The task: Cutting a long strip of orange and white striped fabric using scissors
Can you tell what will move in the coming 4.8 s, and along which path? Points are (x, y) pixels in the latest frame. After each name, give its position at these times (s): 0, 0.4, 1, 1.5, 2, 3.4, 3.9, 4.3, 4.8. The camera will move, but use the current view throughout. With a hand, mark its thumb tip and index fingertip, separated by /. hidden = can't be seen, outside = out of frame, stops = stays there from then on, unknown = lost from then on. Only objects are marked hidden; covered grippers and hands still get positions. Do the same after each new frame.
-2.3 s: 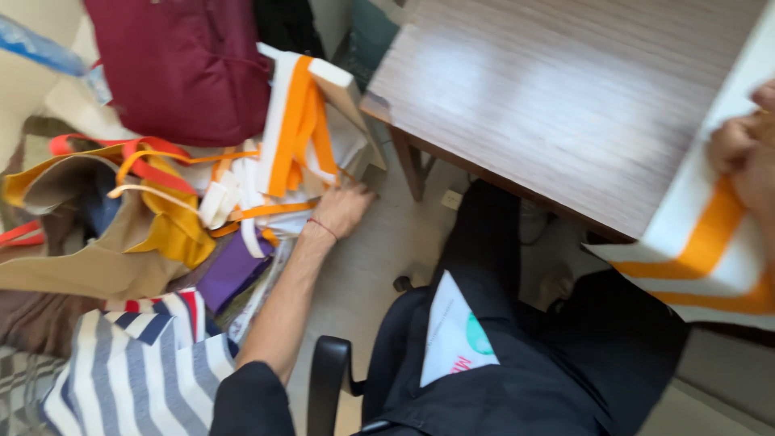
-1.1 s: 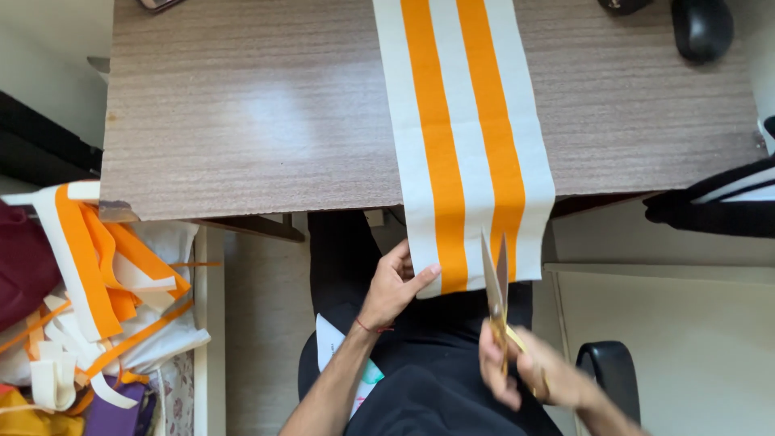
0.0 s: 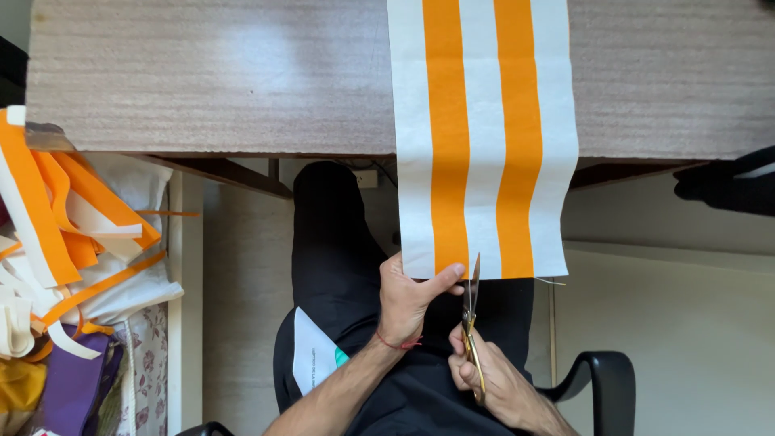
orange and white striped fabric: (484, 127) (482, 140) (481, 144) (482, 146) (482, 146) (496, 144) stops
left hand: (461, 268)/(453, 256) (462, 273)/(454, 263) (462, 275)/(454, 266) (462, 277)/(454, 269) (460, 276)/(454, 269) (459, 261)/(440, 185) stops
right hand: (464, 365)/(459, 360) (462, 367)/(458, 359) (465, 375)/(461, 365) (460, 371)/(462, 366) (455, 370)/(462, 367) (462, 365)/(455, 357) (453, 359)/(457, 357) (448, 355)/(457, 359) (449, 354)/(454, 356)

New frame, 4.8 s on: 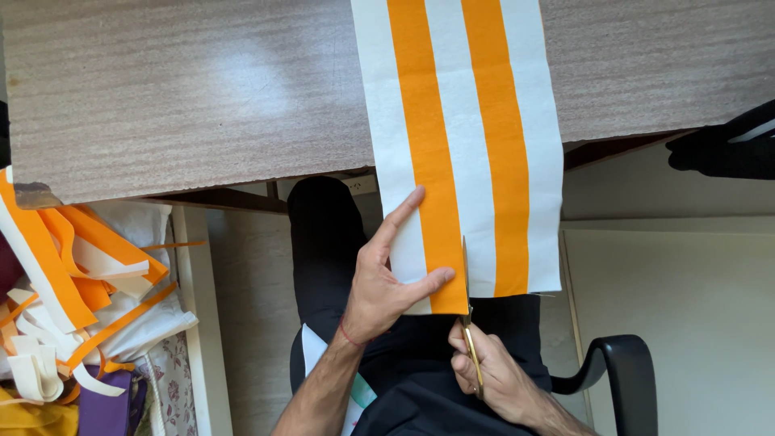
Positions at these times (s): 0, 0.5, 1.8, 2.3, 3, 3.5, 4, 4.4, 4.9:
orange and white striped fabric: (466, 148) (475, 156) (483, 163) (481, 163) (484, 160) (487, 163) (487, 163) (495, 167) (493, 165)
gold-handled scissors: (466, 315) (474, 306) (476, 300) (473, 298) (473, 297) (473, 292) (472, 290) (484, 283) (479, 278)
left hand: (451, 269)/(418, 192) (455, 286)/(428, 207) (461, 306)/(437, 221) (460, 306)/(436, 221) (460, 316)/(439, 230) (461, 320)/(440, 237) (464, 323)/(441, 238) (468, 337)/(450, 251) (466, 333)/(447, 250)
right hand: (454, 358)/(464, 358) (460, 351)/(462, 349) (469, 349)/(451, 347) (456, 346)/(441, 337) (466, 345)/(449, 342) (459, 337)/(445, 335) (452, 333)/(443, 329) (478, 331)/(438, 301) (463, 325)/(443, 308)

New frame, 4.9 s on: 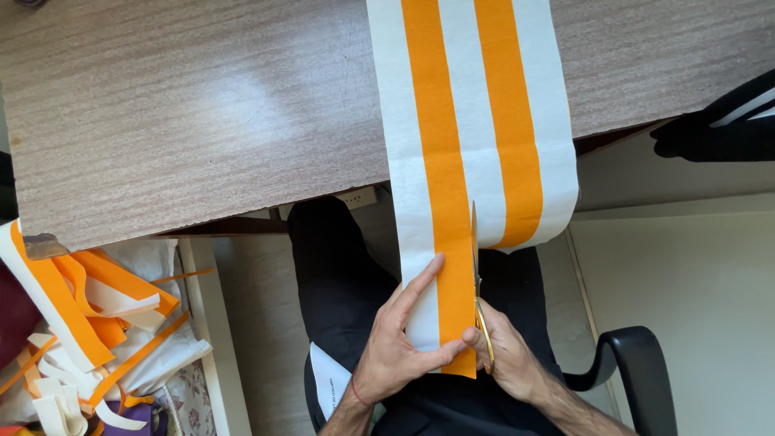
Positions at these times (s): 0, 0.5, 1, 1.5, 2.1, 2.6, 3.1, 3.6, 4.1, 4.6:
orange and white striped fabric: (476, 172) (474, 171) (462, 156) (457, 171) (454, 173) stops
gold-handled scissors: (477, 282) (475, 280) (469, 290) (469, 291) (466, 291) (468, 287) (468, 285) (465, 283) stops
left hand: (465, 340)/(440, 258) (463, 340)/(438, 259) (436, 228)/(417, 170) (443, 264)/(412, 193) (440, 264)/(409, 196) (443, 278)/(416, 209) (445, 283)/(417, 215) (444, 285)/(416, 217) (445, 307)/(421, 237) (443, 313)/(417, 242)
right hand: (465, 331)/(446, 315) (458, 327)/(445, 313) (462, 334)/(459, 340) (461, 338)/(432, 308) (449, 338)/(433, 319) (460, 336)/(429, 296) (456, 332)/(433, 301) (449, 331)/(430, 304) (459, 330)/(422, 289) (456, 329)/(421, 289)

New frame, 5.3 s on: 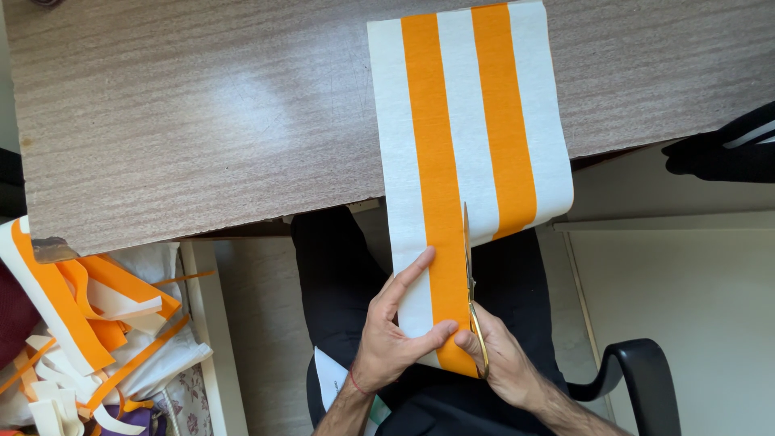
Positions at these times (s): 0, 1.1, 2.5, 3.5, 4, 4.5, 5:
orange and white striped fabric: (464, 188) (458, 190) (455, 196) (446, 190) (437, 187) stops
gold-handled scissors: (471, 286) (469, 277) (470, 266) (468, 261) (461, 270) (453, 276) (453, 274)
left hand: (454, 323)/(429, 253) (453, 337)/(428, 268) (455, 354)/(431, 284) (453, 353)/(429, 283) (428, 321)/(387, 243) (426, 236)/(394, 167) (430, 247)/(397, 178)
right hand: (458, 332)/(431, 299) (462, 325)/(432, 298) (464, 316)/(433, 291) (455, 310)/(430, 280) (456, 313)/(460, 320) (448, 325)/(452, 325) (449, 323)/(441, 317)

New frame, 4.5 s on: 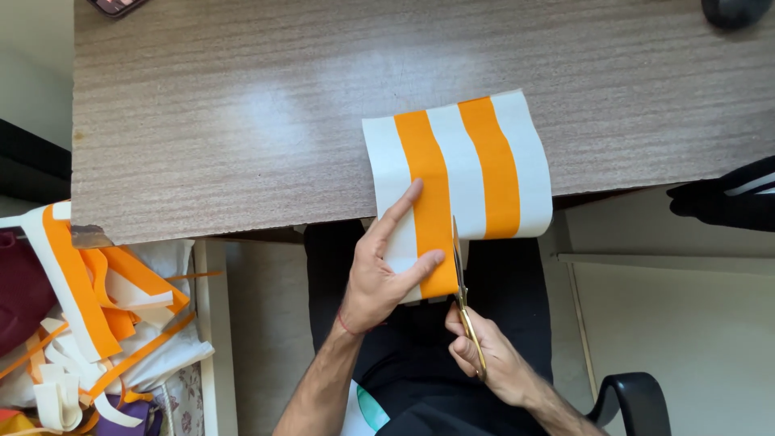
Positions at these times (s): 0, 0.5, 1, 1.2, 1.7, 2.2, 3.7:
orange and white striped fabric: (451, 206) (452, 207) (447, 206) (446, 206) (441, 202) (448, 217) (448, 226)
gold-handled scissors: (461, 294) (461, 293) (458, 290) (457, 288) (453, 284) (459, 281) (460, 276)
left hand: (441, 253)/(415, 186) (443, 264)/(416, 197) (439, 265)/(412, 199) (439, 266)/(411, 200) (437, 266)/(408, 202) (443, 289)/(419, 225) (444, 310)/(423, 245)
right hand: (454, 342)/(457, 343) (455, 339)/(446, 335) (446, 334)/(445, 335) (443, 333)/(444, 335) (436, 329)/(438, 334) (452, 329)/(433, 321) (451, 320)/(430, 316)

